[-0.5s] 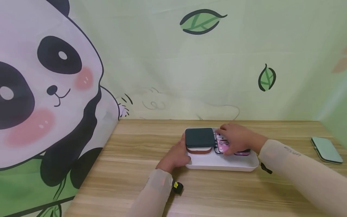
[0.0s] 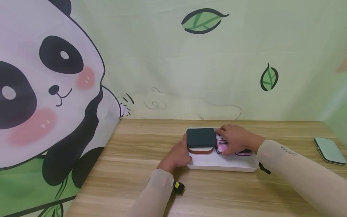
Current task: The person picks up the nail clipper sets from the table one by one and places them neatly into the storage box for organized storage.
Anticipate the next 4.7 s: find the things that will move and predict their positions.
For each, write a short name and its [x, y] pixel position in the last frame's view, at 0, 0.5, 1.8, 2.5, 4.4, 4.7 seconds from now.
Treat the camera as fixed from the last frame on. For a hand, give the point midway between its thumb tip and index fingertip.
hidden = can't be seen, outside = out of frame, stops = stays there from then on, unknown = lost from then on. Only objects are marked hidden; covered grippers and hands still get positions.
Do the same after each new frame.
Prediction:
right hand: [212, 140] [212, 140] [228, 134] [266, 136] unknown

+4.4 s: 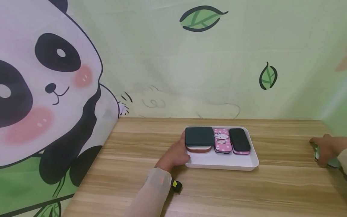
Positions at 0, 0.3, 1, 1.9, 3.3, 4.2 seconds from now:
mint green nail clipper case: hidden hidden hidden [253, 134] [230, 136] [232, 136]

